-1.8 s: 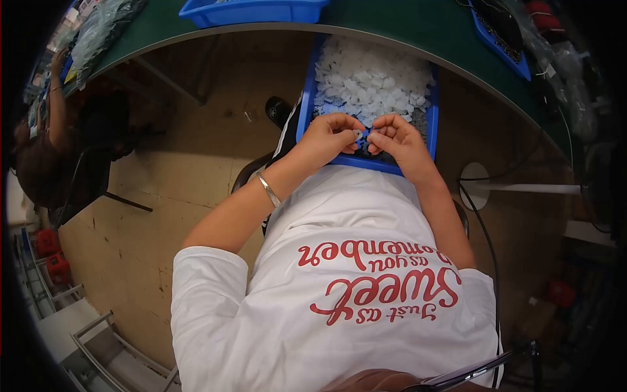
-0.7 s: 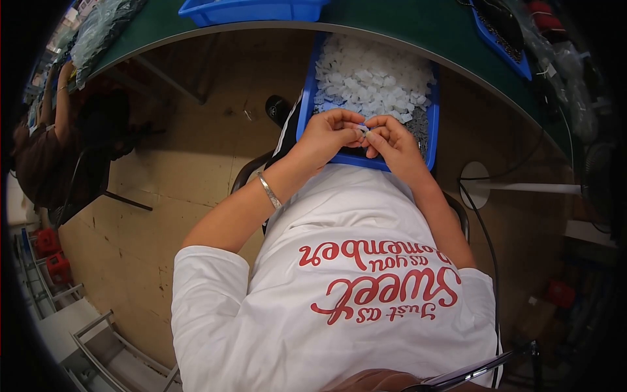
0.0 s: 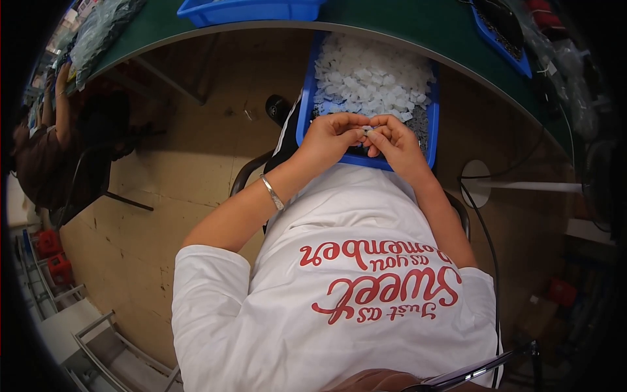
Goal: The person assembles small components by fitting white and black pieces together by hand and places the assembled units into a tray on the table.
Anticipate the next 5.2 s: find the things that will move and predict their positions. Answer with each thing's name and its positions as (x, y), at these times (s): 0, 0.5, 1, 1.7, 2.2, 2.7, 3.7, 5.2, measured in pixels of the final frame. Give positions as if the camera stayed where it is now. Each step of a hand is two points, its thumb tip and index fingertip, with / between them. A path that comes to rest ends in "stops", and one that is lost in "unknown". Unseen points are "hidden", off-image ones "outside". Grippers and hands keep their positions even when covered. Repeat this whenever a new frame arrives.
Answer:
small white plastic piece with black insert: (367, 129) (366, 127) (367, 130) (368, 130) (357, 57) hidden hidden hidden
small white plastic piece: hidden hidden hidden hidden hidden hidden (343, 110) (357, 128)
left hand: (362, 131)/(368, 123) (359, 127)/(364, 121) (359, 127)/(362, 122) (360, 128)/(363, 122) (356, 61)/(354, 50) (352, 104)/(355, 97) (339, 106)/(343, 113) (352, 127)/(363, 113)
right hand: (372, 134)/(368, 127) (369, 132)/(367, 128) (374, 133)/(367, 128) (375, 133)/(368, 128) (377, 126)/(372, 119) (358, 146)/(356, 136) (360, 124)/(356, 123) (366, 128)/(369, 119)

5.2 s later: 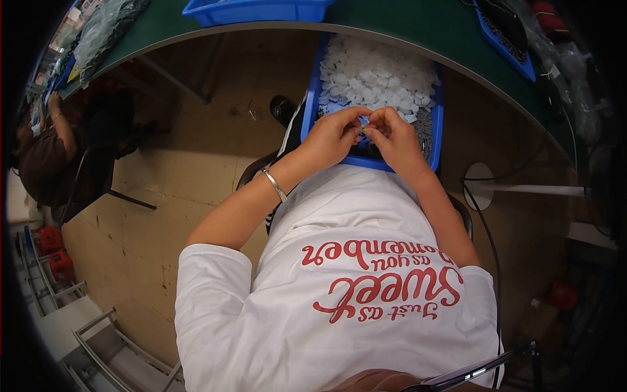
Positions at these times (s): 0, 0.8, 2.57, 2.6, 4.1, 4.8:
left hand: (357, 129)/(368, 115) (361, 134)/(361, 134) (364, 129)/(364, 127) (364, 129)/(364, 127) (366, 139)/(369, 129) (365, 132)/(367, 124)
right hand: (370, 130)/(373, 121) (382, 127)/(380, 114) (399, 136)/(400, 133) (398, 136)/(399, 133) (377, 140)/(378, 135) (377, 138)/(376, 135)

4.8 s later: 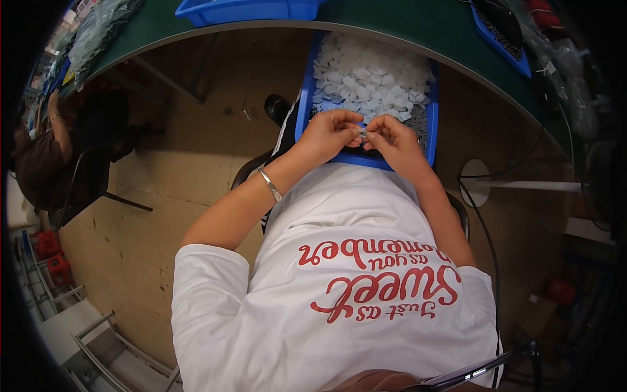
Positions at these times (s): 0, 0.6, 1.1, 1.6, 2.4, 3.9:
left hand: (359, 130)/(361, 122) (359, 130)/(361, 124) (362, 125)/(362, 119) outside (331, 111)/(332, 109) (355, 124)/(356, 112)
right hand: (371, 135)/(370, 133) (371, 134)/(371, 132) (370, 132)/(370, 129) (351, 145)/(347, 136) (351, 135)/(349, 135) (367, 132)/(368, 128)

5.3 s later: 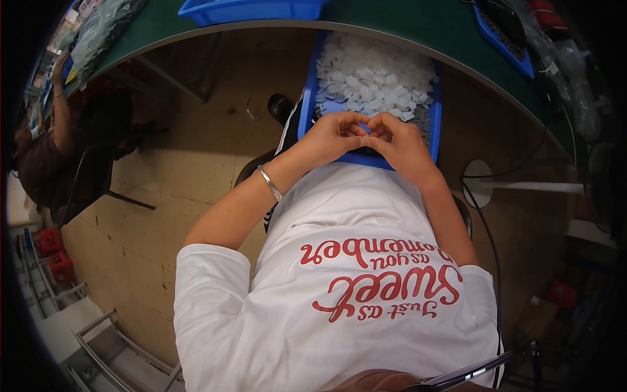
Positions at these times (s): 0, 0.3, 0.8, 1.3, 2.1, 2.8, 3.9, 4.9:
small white plastic piece: (363, 138) (365, 138) (360, 124) (356, 120) (360, 126) (358, 124) (365, 125) (368, 127)
left hand: (366, 141)/(368, 126) (362, 138)/(363, 132) (361, 123)/(363, 118) (353, 120)/(357, 117) (357, 124)/(357, 122) (358, 124)/(358, 120) (361, 123)/(357, 117) (363, 126)/(363, 122)
right hand: (368, 139)/(374, 129) (370, 138)/(370, 134) (390, 128)/(391, 121) (391, 135)/(394, 133) (402, 138)/(394, 136) (400, 133)/(400, 132) (379, 122)/(376, 113) (377, 129)/(374, 121)

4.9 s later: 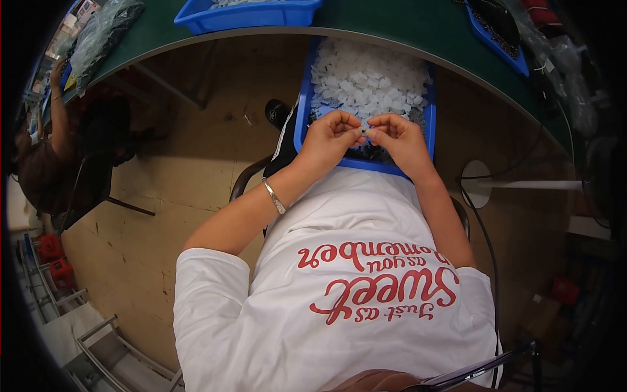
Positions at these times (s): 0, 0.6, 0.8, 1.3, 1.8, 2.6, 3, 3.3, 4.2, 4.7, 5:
small white plastic piece: hidden hidden hidden hidden hidden (346, 106) (346, 125) (343, 125) (350, 126) stops
left hand: (358, 130)/(358, 127) (357, 126)/(358, 120) (357, 127)/(357, 121) (356, 124)/(358, 118) (332, 31)/(334, 18) (347, 106)/(347, 104) (344, 120)/(344, 122) (338, 122)/(340, 121) (343, 123)/(347, 123) stops
right hand: (372, 132)/(369, 125) (371, 127)/(368, 125) (371, 130)/(367, 126) (371, 126)/(370, 122) (368, 149)/(366, 141) (354, 152)/(354, 147) (351, 153)/(348, 149) (353, 138)/(352, 136) (363, 127)/(363, 123) stops

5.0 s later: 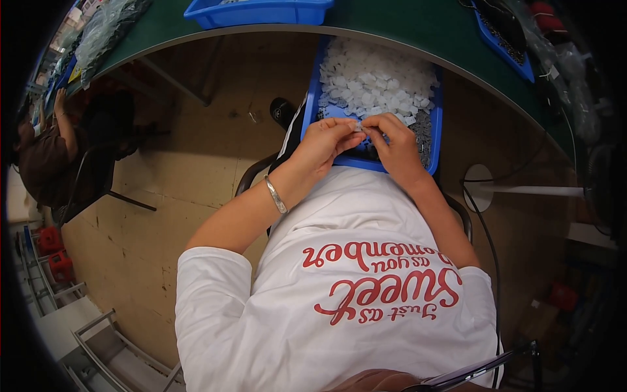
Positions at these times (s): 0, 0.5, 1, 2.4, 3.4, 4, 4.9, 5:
small white plastic piece: (358, 127) (359, 126) (359, 129) (364, 136) (363, 132) (359, 129) (369, 132) (370, 132)
left hand: (352, 124)/(358, 124) (354, 122)/(358, 123) (357, 126)/(356, 121) (360, 136)/(361, 130) (362, 132)/(363, 126) (356, 127)/(356, 120) (364, 132)/(365, 126) (365, 133)/(366, 126)
right hand: (371, 131)/(370, 125) (370, 131)/(370, 128) (369, 132)/(369, 129) (368, 139)/(369, 134) (401, 136)/(403, 130) (399, 135)/(400, 131) (381, 131)/(376, 126) (383, 130)/(376, 125)

